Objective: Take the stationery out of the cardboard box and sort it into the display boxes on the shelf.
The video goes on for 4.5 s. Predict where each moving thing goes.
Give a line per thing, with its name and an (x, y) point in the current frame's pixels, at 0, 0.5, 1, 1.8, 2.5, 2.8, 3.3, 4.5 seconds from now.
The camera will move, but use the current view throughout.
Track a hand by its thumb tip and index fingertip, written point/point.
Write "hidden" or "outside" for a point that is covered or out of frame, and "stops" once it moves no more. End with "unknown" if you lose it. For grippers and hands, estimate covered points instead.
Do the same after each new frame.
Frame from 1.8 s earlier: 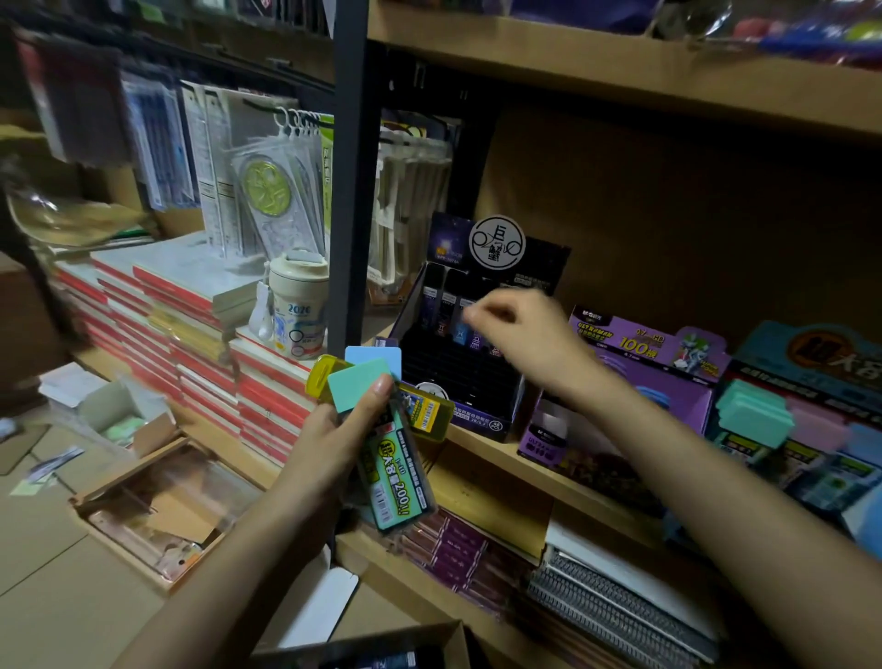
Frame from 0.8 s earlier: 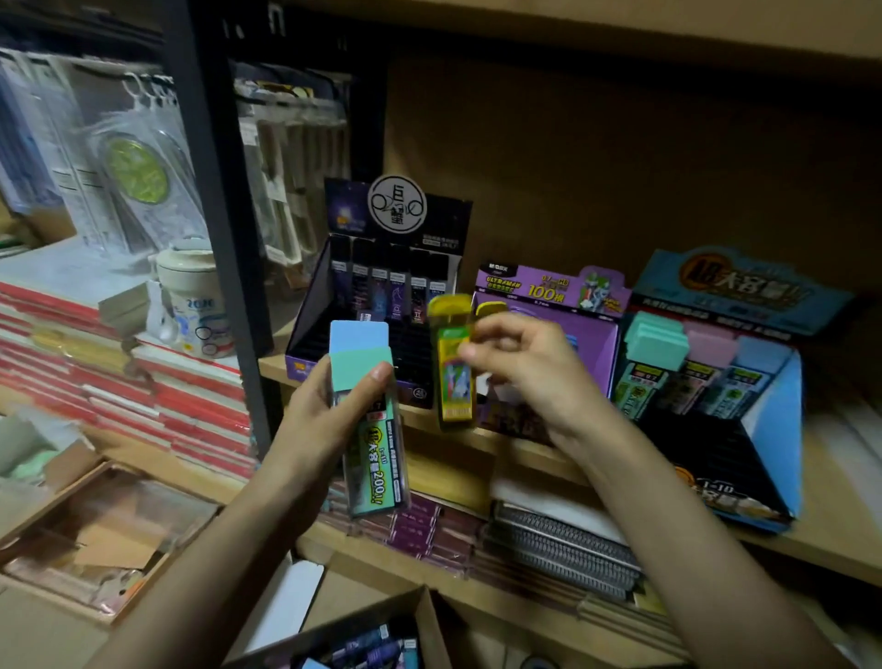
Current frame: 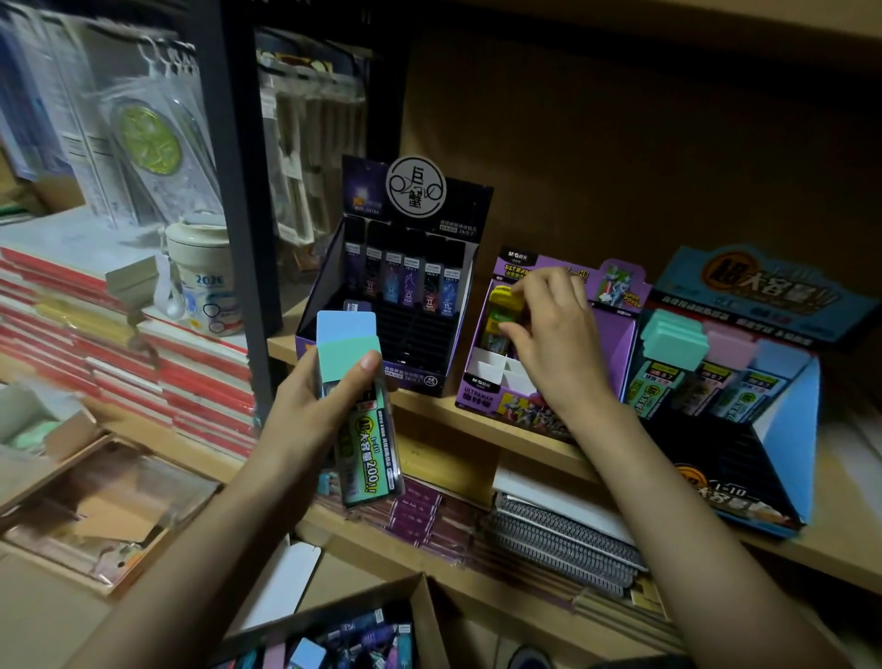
wide lead case with mint green cap: (361, 422) (365, 435) (441, 478) (721, 386) (665, 388) (657, 386) (668, 381) (668, 381)
wide lead case with light blue cap: (347, 328) (351, 339) (447, 373) (505, 438) (501, 438) (500, 439) (475, 457) (780, 384)
left hand: (370, 358)/(372, 344) (377, 374)/(377, 355) (476, 427)/(465, 391) (537, 411)/(542, 399) (532, 411)/(538, 399) (531, 410)/(538, 397) (501, 427)/(515, 417) (547, 429)/(561, 439)
right hand: (503, 322)/(516, 294) (440, 338)/(435, 354) (471, 402)/(472, 404) (768, 344)/(789, 349) (703, 358)/(692, 345) (698, 376)/(686, 337) (585, 388)/(581, 377) (814, 363)/(825, 348)

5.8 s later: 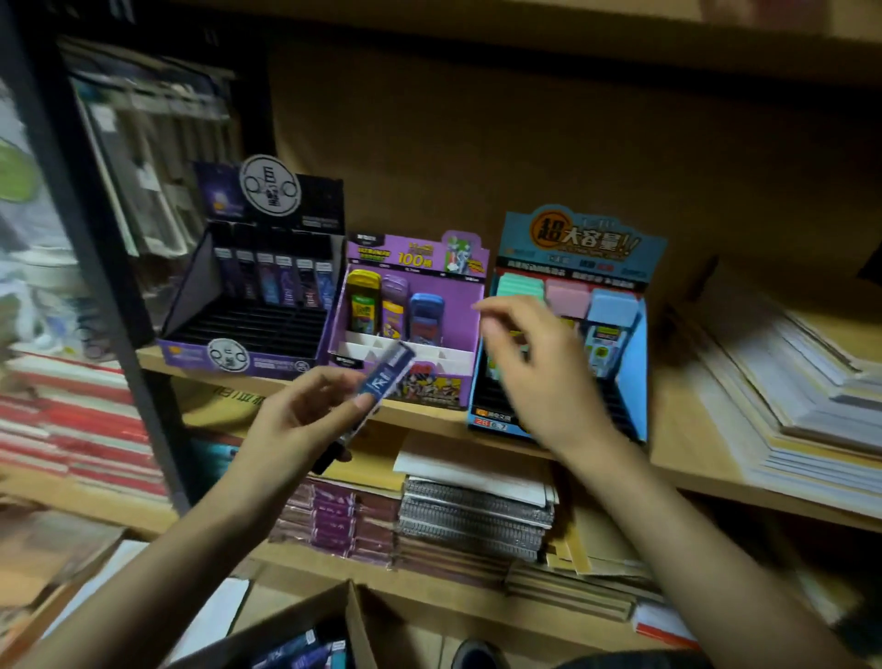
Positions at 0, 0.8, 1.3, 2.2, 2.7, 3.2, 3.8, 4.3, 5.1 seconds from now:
slim dark blue lead tube: (367, 400) (149, 361) (227, 255) (222, 276) stops
left hand: (372, 400)/(378, 386) (163, 329)/(165, 314) (192, 331)/(177, 307) (165, 365)/(164, 354) outside outside outside outside outside
right hand: (484, 321)/(473, 308) (158, 303)/(149, 294) (224, 222)/(230, 218) (221, 270)/(239, 281) outside/(312, 668) outside outside outside outside/(329, 649)

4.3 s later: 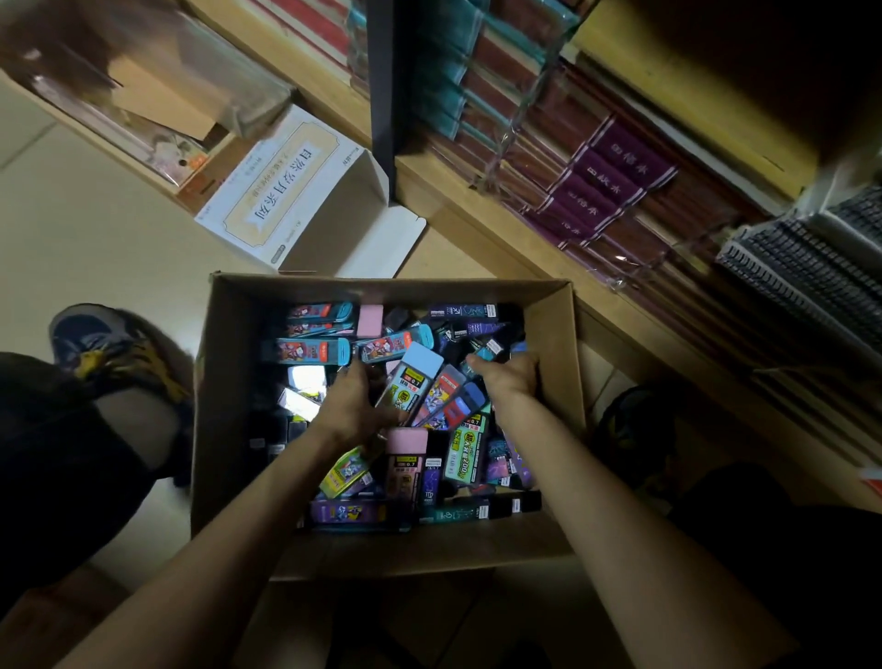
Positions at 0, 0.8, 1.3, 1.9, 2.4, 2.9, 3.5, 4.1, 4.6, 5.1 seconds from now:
wide lead case with light blue cap: (407, 388) (363, 367) (447, 373) (571, 309) hidden hidden hidden hidden hidden hidden
slim teal lead tube: (482, 357) (503, 352) (488, 345) (639, 272) hidden hidden hidden hidden hidden hidden
slim dark red lead tube: hidden (505, 381) (492, 391) (720, 349) hidden hidden hidden hidden hidden hidden
left hand: (403, 416)/(379, 376) (373, 391)/(371, 367) (464, 352)/(478, 346) (647, 344)/(649, 295) unknown
right hand: (466, 353)/(514, 358) (491, 348)/(515, 335) (484, 340)/(495, 319) (778, 216)/(767, 221) unknown

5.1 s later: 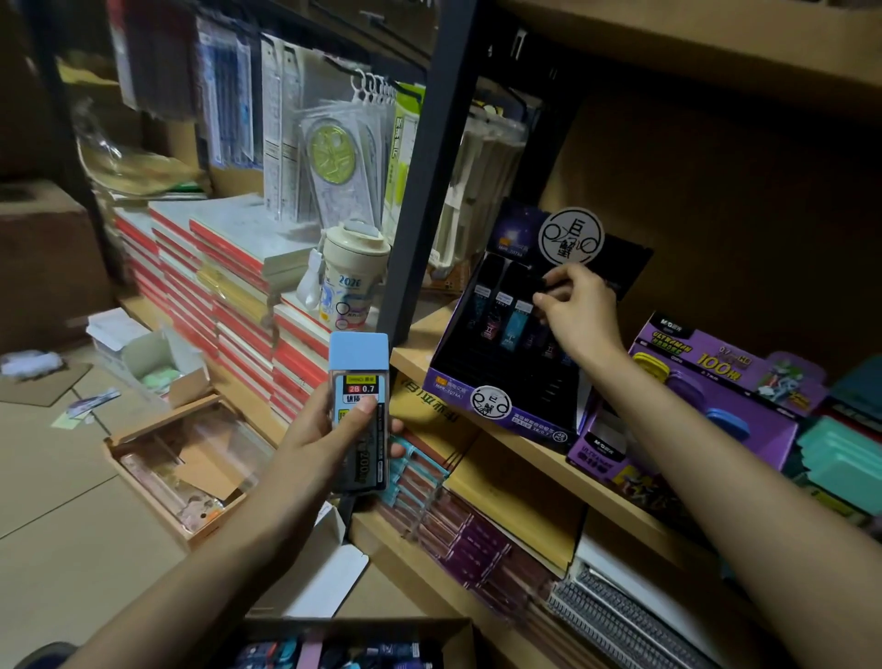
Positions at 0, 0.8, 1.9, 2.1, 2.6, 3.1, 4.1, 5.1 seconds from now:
wide lead case with light blue cap: (358, 411) (418, 429) outside outside outside outside outside outside
slim blue-violet lead tube: hidden hidden (591, 498) (592, 505) (594, 505) (598, 506) (541, 326) (537, 345)
left hand: (366, 399)/(376, 371) (432, 431)/(439, 406) (644, 520)/(647, 510) (642, 527)/(652, 521) (641, 524)/(652, 518) (648, 529)/(655, 519) (477, 419)/(481, 367) (353, 625)/(334, 644)
right hand: (536, 291)/(541, 279) (446, 397)/(449, 383) outside outside outside outside (563, 285)/(564, 275) (448, 582)/(438, 566)

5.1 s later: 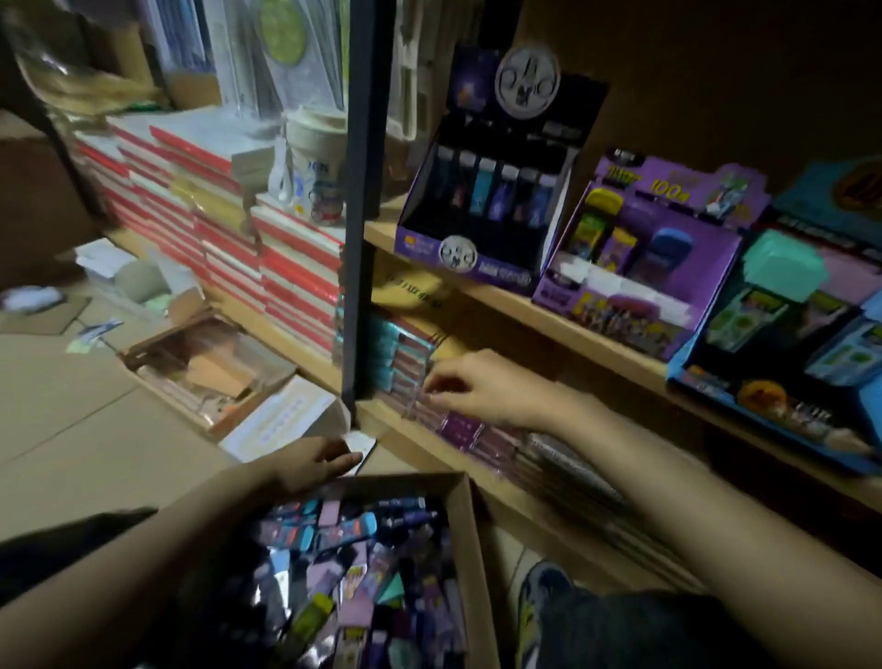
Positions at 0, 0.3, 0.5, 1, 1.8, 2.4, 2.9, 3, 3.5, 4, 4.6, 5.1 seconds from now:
blue cartoon lead case: hidden (407, 620) (407, 610) (407, 586) (407, 554) (439, 524) (425, 470) (433, 465) (455, 384) (543, 259) (714, 211) (664, 244)
wide lead case with mint green cap: (397, 614) (397, 614) (397, 614) (397, 614) (406, 607) (431, 572) (421, 533) (428, 530) (447, 458) (437, 298) (506, 245) (497, 262)
slim purple lead tube: hidden hidden hidden hidden (384, 614) (414, 569) (411, 509) (416, 501) (428, 431) (415, 298) (481, 243) (471, 257)
slim purple lead tube: hidden hidden hidden hidden (291, 569) (347, 533) (389, 505) (400, 498) (408, 417) (389, 287) (452, 239) (442, 251)
left hand: (357, 452)/(344, 471) (321, 588)/(315, 605) (323, 609)/(308, 602) (302, 625)/(275, 596) (316, 574)/(295, 594) (351, 553)/(337, 544) (422, 519)/(421, 512) (429, 513)/(428, 506) (443, 457)/(437, 432) (431, 323)/(422, 292) (496, 269)/(489, 241) (488, 283)/(483, 254)
right hand: (429, 395)/(421, 389) (419, 575)/(415, 574) (409, 607)/(413, 588) (359, 620)/(405, 568) (391, 582)/(405, 572) (423, 541)/(430, 531) (412, 483)/(417, 473) (421, 473)/(423, 465) (467, 422)/(461, 401) (560, 278)/(552, 264) (729, 185)/(736, 171) (677, 233)/(686, 198)

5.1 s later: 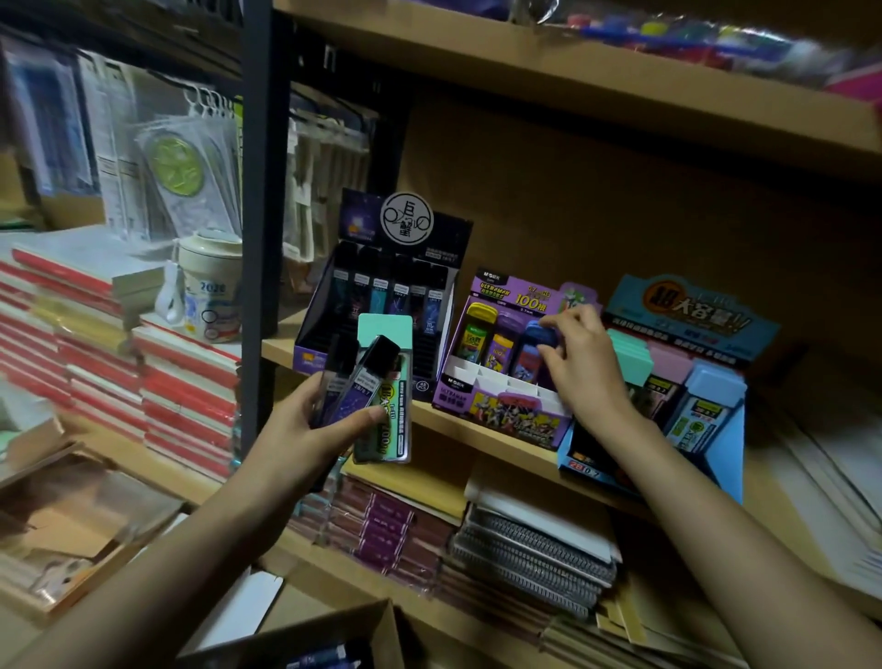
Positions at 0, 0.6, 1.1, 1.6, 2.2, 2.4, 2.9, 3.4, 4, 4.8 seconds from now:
wide lead case with mint green cap: (386, 388) (475, 395) (635, 385) (617, 398) (622, 379) stops
slim purple lead tube: (361, 386) (406, 403) (438, 420) (444, 434) (457, 443) (449, 428) (372, 408) (424, 287) (433, 305) (431, 289)
slim purple lead tube: (332, 383) (387, 398) (419, 420) (424, 431) (438, 434) (427, 432) (353, 411) (292, 352) (304, 360) (405, 294)
left hand: (377, 411)/(373, 380) (431, 417)/(430, 403) (467, 439)/(456, 430) (463, 437)/(457, 444) (474, 445)/(479, 438) (442, 403)/(460, 419) (386, 397)/(391, 374) (305, 315)/(321, 327) (318, 319)/(336, 330) (364, 331)/(358, 296)
right hand: (540, 343)/(542, 315) (500, 350)/(499, 339) (659, 365)/(669, 344) (641, 381)/(647, 372) (483, 410)/(482, 407) (476, 384)/(475, 382) (393, 364)/(397, 344) (432, 248)/(436, 237) (426, 272)/(426, 260) (429, 251)/(427, 241)

